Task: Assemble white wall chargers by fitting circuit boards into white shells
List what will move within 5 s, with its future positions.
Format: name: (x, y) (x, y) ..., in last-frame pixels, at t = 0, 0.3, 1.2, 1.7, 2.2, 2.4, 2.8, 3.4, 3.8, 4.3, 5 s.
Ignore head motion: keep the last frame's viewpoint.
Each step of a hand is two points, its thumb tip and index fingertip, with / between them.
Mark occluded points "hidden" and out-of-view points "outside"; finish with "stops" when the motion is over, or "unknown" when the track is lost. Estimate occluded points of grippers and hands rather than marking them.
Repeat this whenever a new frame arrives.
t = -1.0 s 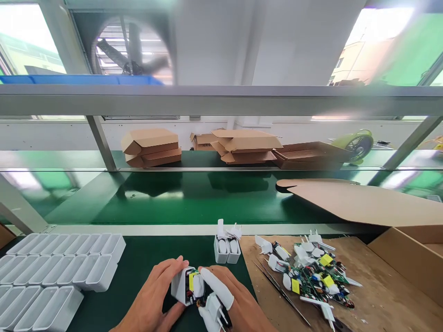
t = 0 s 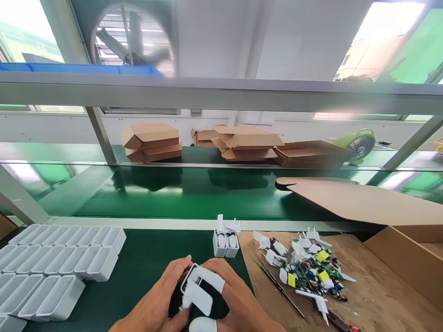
white charger shell: (190, 280) (193, 281) (190, 284) (191, 284) (191, 287) (190, 286) (192, 291) (196, 273) (191, 282) (192, 289) (193, 289)
circuit board with white plug: (196, 289) (188, 276) (187, 279) (187, 279) (187, 275) (189, 274) (192, 270) (196, 264) (195, 257) hidden hidden
left hand: (186, 299)/(189, 258) (181, 288)/(180, 247) (181, 285)/(184, 271) (179, 284)/(179, 279) (182, 291)/(178, 264) (188, 299)/(180, 262) (187, 298)/(183, 265) (197, 310)/(166, 242) (195, 307)/(170, 247) (183, 295)/(181, 260) (185, 294)/(182, 257)
right hand: (194, 318)/(188, 275) (202, 295)/(185, 282) (202, 297)/(188, 284) (200, 294)/(187, 285) (197, 295)/(186, 281) (197, 279)/(188, 276) (197, 280)/(185, 288) (209, 284)/(192, 271) (196, 285)/(191, 272) (196, 278)/(187, 282) (194, 280)/(186, 283)

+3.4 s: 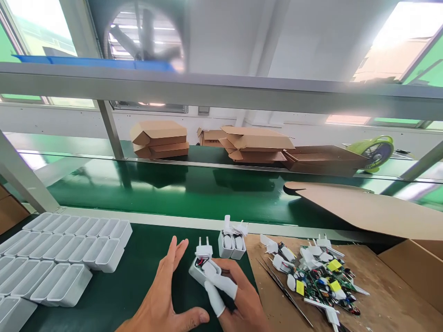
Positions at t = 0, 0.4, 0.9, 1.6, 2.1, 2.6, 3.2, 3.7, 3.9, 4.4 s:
white charger shell: (204, 272) (197, 281) (199, 288) (200, 288) (201, 289) (203, 292) (193, 283) (189, 277) (188, 275) (191, 279)
metal tweezers: (286, 293) (286, 293) (286, 293) (286, 293) (286, 293) (286, 293) (286, 293) (286, 293) (264, 282) (241, 304)
left hand: (202, 309)/(173, 239) (200, 305)/(178, 244) (189, 293)/(189, 258) (191, 293)/(191, 256) (191, 292)/(192, 257) (191, 296)/(196, 266) (186, 287)/(196, 267) (181, 283)/(192, 260) (182, 281)/(192, 258) (182, 285)/(195, 260)
right hand: (216, 285)/(200, 270) (202, 285)/(197, 271) (204, 278)/(193, 281) (201, 279)/(192, 282) (200, 280)/(190, 281) (202, 282)/(192, 276) (209, 281)/(199, 274) unknown

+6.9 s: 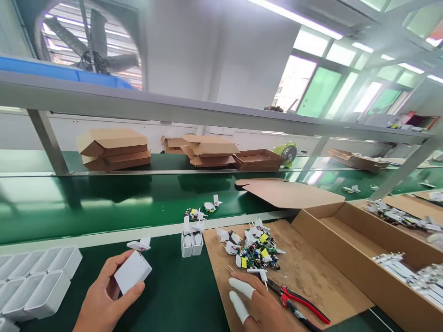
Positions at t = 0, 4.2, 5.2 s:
white charger shell: (133, 273) (177, 243) (177, 243)
metal tweezers: (235, 274) (244, 280) (244, 280)
white charger shell: (50, 293) hidden (144, 287)
left hand: (141, 272)/(132, 253) (143, 237)/(131, 220) (142, 305)/(151, 280)

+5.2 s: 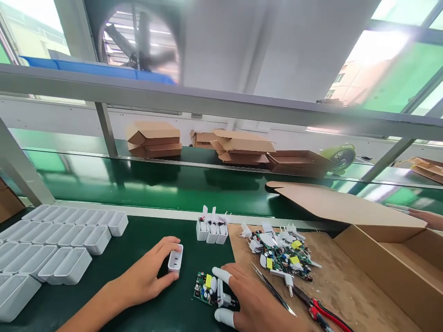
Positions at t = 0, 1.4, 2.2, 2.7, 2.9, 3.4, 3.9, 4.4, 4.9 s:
circuit board with white plug: (209, 289) (192, 250) (194, 251) (195, 252) (195, 251) (195, 250) (190, 260) (175, 254) (175, 248)
left hand: (172, 273)/(180, 256) (169, 261)/(172, 232) (168, 266)/(176, 237) (169, 266)/(174, 238) (169, 266)/(175, 236) (170, 266)/(175, 236) (178, 277)/(182, 239) (170, 246)/(176, 234) (170, 263)/(168, 230)
right hand: (225, 309)/(211, 277) (200, 268)/(195, 245) (205, 269)/(192, 244) (205, 276)/(188, 251) (204, 276)/(188, 252) (204, 274)/(188, 250) (190, 278)/(189, 246) (187, 273)/(173, 259) (189, 267)/(176, 263)

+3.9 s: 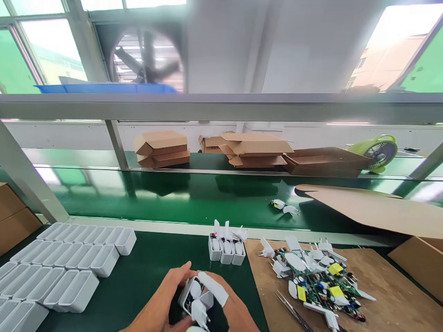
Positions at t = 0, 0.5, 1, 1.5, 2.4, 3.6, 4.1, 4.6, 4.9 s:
white charger shell: (190, 295) (187, 295) (185, 289) (188, 293) (191, 296) (207, 254) stops
circuit board with white plug: (197, 297) (183, 285) (183, 283) (182, 285) hidden (206, 245) stops
circuit board with white plug: (282, 207) (282, 207) (282, 207) (282, 207) (282, 207) (282, 207) (247, 209) (189, 232) (199, 320)
left hand: (187, 310)/(190, 263) (176, 273)/(184, 255) (176, 295)/(174, 252) (176, 290)/(179, 276) (185, 314)/(178, 263) (202, 265)/(202, 232) (223, 212)/(222, 207) (183, 211)/(180, 219) (187, 272)/(189, 282)
right hand: (200, 314)/(198, 273) (198, 306)/(180, 288) (199, 299)/(183, 294) (197, 306)/(184, 290) (196, 283)/(185, 288) (246, 264)/(247, 240) unknown

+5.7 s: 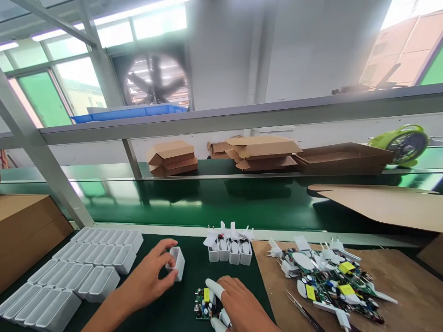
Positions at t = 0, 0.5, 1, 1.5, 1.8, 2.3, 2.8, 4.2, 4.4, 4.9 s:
white charger shell: (175, 264) (191, 279) (191, 284) (192, 289) (191, 290) (205, 292) (201, 295) (204, 301) (204, 301) (193, 280)
circuit board with white plug: (206, 302) (209, 275) (201, 276) (204, 278) (204, 281) (199, 286) (196, 278) hidden hidden (194, 270)
left hand: (171, 267)/(171, 270) (193, 295)/(190, 250) (188, 293)/(189, 252) (190, 297)/(193, 255) (190, 297)/(193, 256) (194, 311)/(198, 258) (195, 306)/(183, 249) (198, 312)/(188, 264) (195, 308)/(187, 263) (190, 286)/(181, 251)
right hand: (223, 319)/(209, 296) (228, 289)/(217, 262) (223, 294)/(207, 264) (226, 298)/(205, 270) (229, 305)/(206, 271) (221, 285)/(208, 270) (212, 299)/(200, 289) (206, 284)/(195, 289) (205, 287)/(195, 294) (215, 281)/(208, 272)

